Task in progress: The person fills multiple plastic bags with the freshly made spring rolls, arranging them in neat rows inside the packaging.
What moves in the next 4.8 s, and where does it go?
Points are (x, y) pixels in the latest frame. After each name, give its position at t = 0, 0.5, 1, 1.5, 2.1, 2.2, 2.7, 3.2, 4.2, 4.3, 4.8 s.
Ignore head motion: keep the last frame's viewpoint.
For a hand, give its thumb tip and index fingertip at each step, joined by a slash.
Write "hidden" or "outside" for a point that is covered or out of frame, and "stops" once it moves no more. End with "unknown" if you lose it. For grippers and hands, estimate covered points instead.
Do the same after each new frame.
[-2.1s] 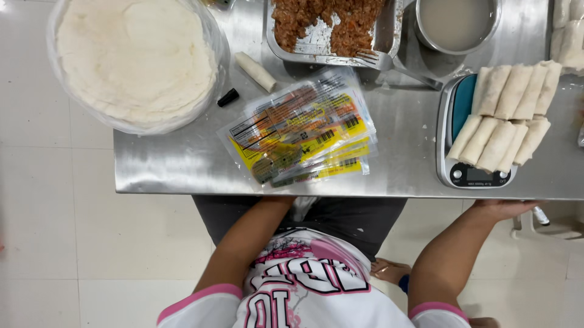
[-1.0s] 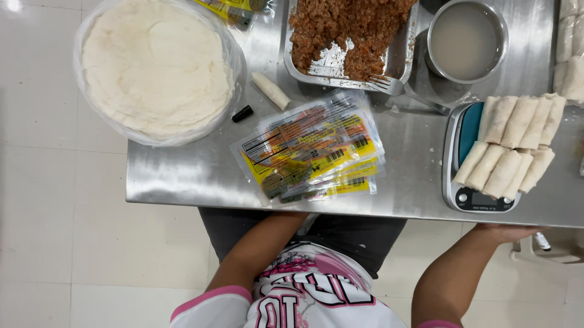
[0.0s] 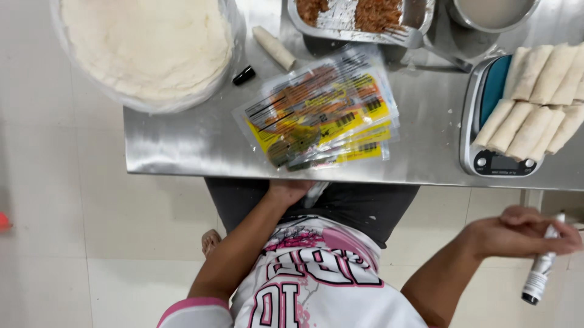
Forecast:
white marker pen: (543, 261) (419, 175) (333, 169) (335, 171) (355, 168) (358, 167) (376, 138) (373, 136) stops
left hand: (283, 146)/(317, 134) (291, 203)/(299, 202) (313, 154)/(315, 118) (315, 154)/(314, 113) (312, 151)/(311, 116) (312, 152)/(312, 116) (310, 153)/(311, 114) stops
right hand: (569, 254)/(553, 228) (390, 144)/(380, 139) (328, 149)/(327, 144) (325, 154)/(326, 148) (349, 144)/(352, 137) (351, 148)/(354, 133) (344, 120)/(354, 131) (343, 121)/(353, 131) (337, 126)/(349, 135) stops

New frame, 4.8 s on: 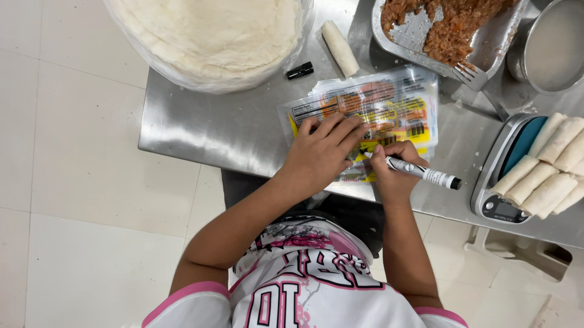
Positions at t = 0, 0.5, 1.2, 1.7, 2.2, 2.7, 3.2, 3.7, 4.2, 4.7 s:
white marker pen: (415, 170) (446, 178) (454, 179) (453, 180) (451, 187) (449, 188) (449, 187) (449, 186) (446, 188) (474, 191)
yellow printed plastic bag: (359, 119) (359, 119) (372, 121) (320, 63) outside outside outside outside outside hidden
left hand: (352, 169)/(366, 132) (361, 170)/(376, 135) (336, 114)/(330, 108) (277, 29)/(281, 24) outside unknown
right hand: (380, 148)/(386, 160) (426, 154)/(425, 166) (430, 157)/(431, 167) (427, 158)/(428, 167) (423, 165)/(425, 172) (420, 166)/(422, 172) (420, 167)/(422, 173) (420, 166)/(422, 172) (419, 164)/(420, 171) (462, 170)/(454, 177)

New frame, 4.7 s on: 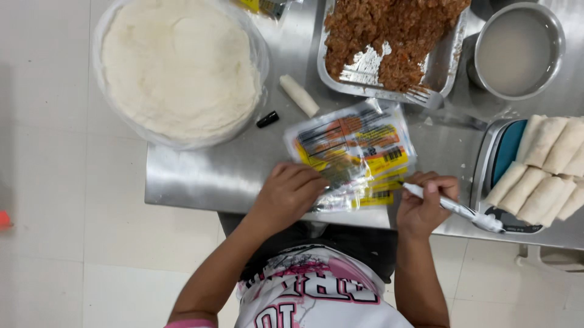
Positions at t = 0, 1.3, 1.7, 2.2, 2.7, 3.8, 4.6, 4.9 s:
white marker pen: (451, 206) (370, 202) (401, 189) (397, 189) (384, 187) (427, 179) (419, 169) (439, 183)
left hand: (323, 190)/(329, 182) (305, 198)/(353, 156) stops
right hand: (434, 187)/(430, 194) (340, 187)/(348, 195) (372, 169)/(382, 181) (371, 167)/(378, 179) (354, 169)/(364, 179) (398, 161)/(407, 173) (408, 147)/(408, 152) (422, 161)/(427, 170)

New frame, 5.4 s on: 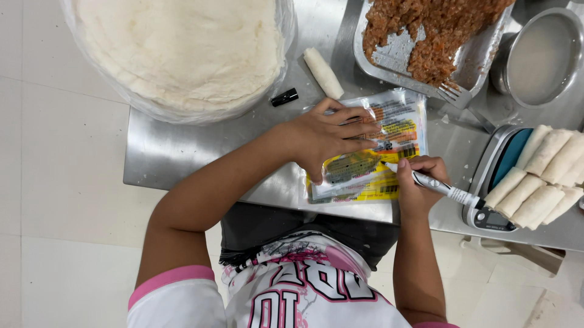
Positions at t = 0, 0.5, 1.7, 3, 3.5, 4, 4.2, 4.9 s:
white marker pen: (433, 184) (442, 187) (465, 199) (466, 193) (468, 195) (463, 194) (465, 191) (401, 222)
yellow printed plastic bag: (367, 141) (367, 141) (368, 154) (362, 158) hidden hidden hidden hidden
yellow printed plastic bag: hidden hidden hidden (352, 208) (352, 208) (352, 208) (354, 204) (365, 167)
left hand: (314, 189)/(372, 150) (314, 189)/(373, 150) (359, 127)/(355, 110) (365, 156)/(381, 144) unknown
right hand: (407, 162)/(416, 174) (417, 162)/(423, 176) (450, 175)/(453, 187) (449, 172)/(452, 183) (448, 172)/(451, 185) (445, 172)/(446, 184) (450, 173)/(449, 183) (363, 203)/(373, 213)

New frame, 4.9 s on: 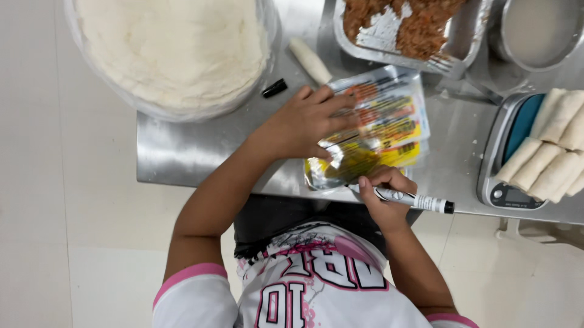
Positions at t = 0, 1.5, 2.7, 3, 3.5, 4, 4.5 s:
white marker pen: (401, 197) (418, 180) (400, 180) (441, 182) (448, 183) (441, 177) (447, 177)
left hand: (330, 166)/(358, 127) (323, 184)/(353, 144) (321, 183)/(351, 145) (321, 185)/(351, 146) (320, 183)/(359, 142) stops
right hand: (361, 181)/(373, 191) (386, 159)/(395, 172) (368, 161)/(378, 172) (413, 159)/(420, 170) (413, 160)/(424, 172) (410, 156)/(420, 171) (418, 156)/(426, 171)

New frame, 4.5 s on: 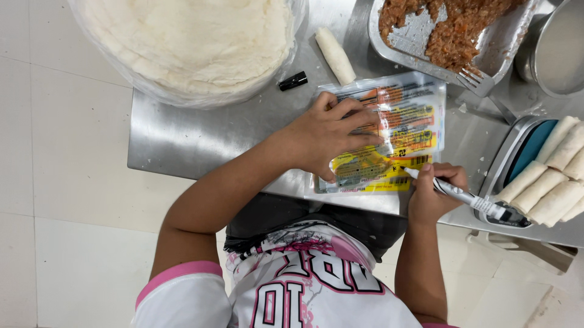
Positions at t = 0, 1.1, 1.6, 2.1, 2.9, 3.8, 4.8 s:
white marker pen: (456, 192) (487, 210) (488, 208) (489, 208) (400, 192) (431, 182) (414, 176)
left hand: (328, 186)/(376, 147) (358, 156)/(362, 148) unknown
right hand: (430, 167)/(434, 183) (472, 188)/(471, 201) (470, 184)/(470, 197) (468, 184)/(466, 197) (366, 170)/(374, 181) (407, 155)/(409, 169) (384, 151)/(390, 164)

